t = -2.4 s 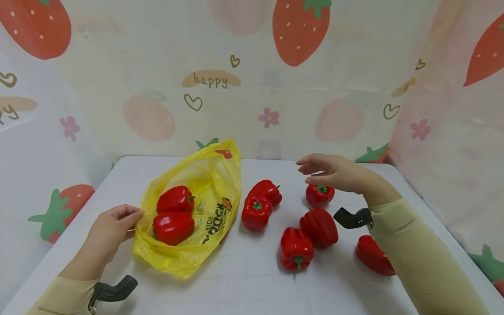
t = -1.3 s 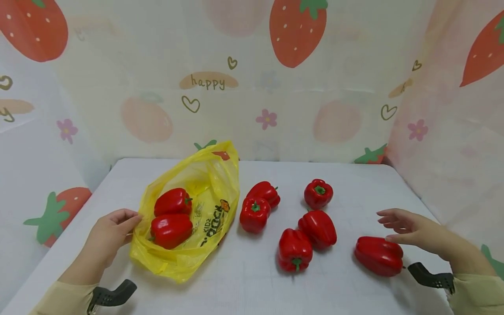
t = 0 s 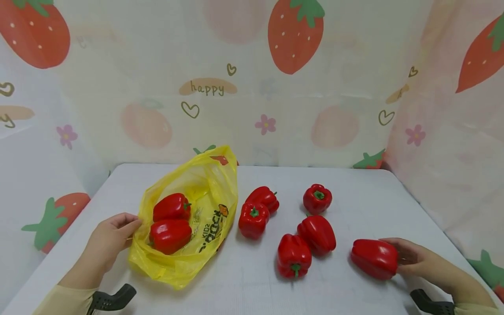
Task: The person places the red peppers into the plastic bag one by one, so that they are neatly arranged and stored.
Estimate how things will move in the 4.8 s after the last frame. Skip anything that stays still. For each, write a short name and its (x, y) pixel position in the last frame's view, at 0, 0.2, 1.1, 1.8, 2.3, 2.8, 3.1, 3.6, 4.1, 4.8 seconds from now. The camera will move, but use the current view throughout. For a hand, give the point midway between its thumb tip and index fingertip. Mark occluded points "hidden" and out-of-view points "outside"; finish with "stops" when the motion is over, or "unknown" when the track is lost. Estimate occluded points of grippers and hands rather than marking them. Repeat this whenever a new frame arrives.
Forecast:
red bell pepper: (374, 259) (370, 255) (367, 251) (366, 251) (368, 246) (365, 230) (360, 221) (346, 208) (319, 193) (279, 184)
right hand: (373, 248) (369, 245) (365, 243) (363, 243) (365, 238) (363, 225) (358, 216) (345, 205) (320, 191) (282, 181)

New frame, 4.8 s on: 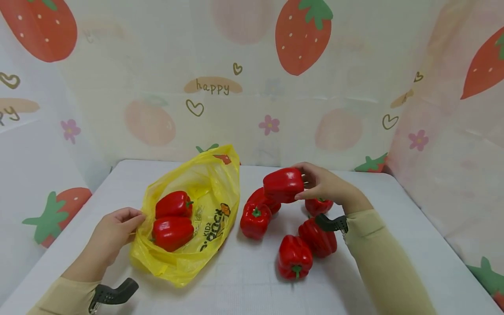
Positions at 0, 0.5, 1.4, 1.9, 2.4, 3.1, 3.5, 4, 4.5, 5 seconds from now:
red bell pepper: (283, 185) (251, 181) (209, 175) (202, 176) (196, 177) (190, 182) (188, 183) stops
right hand: (285, 181) (255, 178) (215, 172) (208, 172) (202, 174) (197, 178) (194, 183) (197, 180) (200, 178) (208, 174)

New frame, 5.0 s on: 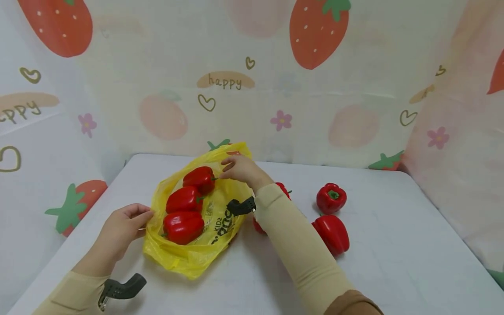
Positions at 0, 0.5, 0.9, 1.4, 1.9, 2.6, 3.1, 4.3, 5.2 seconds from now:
right hand: (219, 169) (232, 163) (244, 166) (271, 172) (302, 185) (327, 220) (326, 222) (326, 230) (324, 228)

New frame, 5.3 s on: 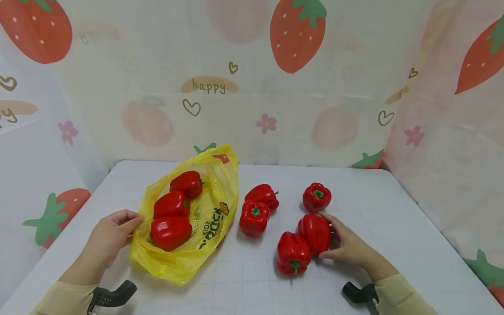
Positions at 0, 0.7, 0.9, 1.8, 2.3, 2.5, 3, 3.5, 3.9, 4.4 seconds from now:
red bell pepper: (314, 234) (318, 228) (320, 220) (275, 190) (242, 181) (230, 181) (204, 195) (201, 210) (202, 219) (202, 228)
right hand: (310, 227) (315, 225) (316, 218) (275, 190) (244, 181) (233, 181) (208, 191) (204, 207) (204, 216) (204, 224)

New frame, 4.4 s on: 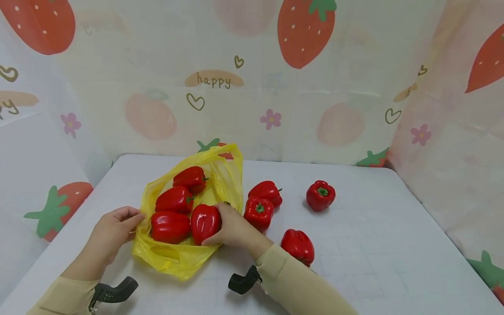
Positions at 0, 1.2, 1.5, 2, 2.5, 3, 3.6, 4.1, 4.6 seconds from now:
right hand: (207, 220) (212, 213) (214, 208) (221, 200) (249, 193) (279, 199) (296, 221) (295, 228) (295, 235)

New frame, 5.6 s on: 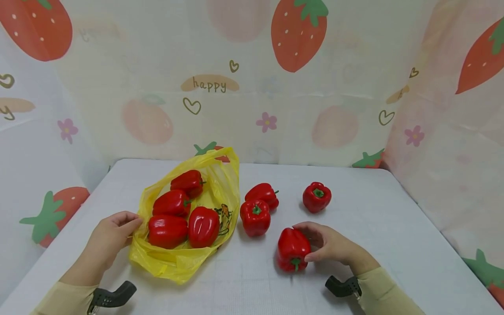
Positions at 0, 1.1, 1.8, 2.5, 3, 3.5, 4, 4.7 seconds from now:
red bell pepper: (293, 249) (298, 217) (265, 191) (225, 181) (211, 180) (207, 185) (209, 192) (210, 193)
right hand: (292, 236) (297, 209) (267, 185) (228, 175) (213, 174) (209, 178) (211, 181) (217, 177)

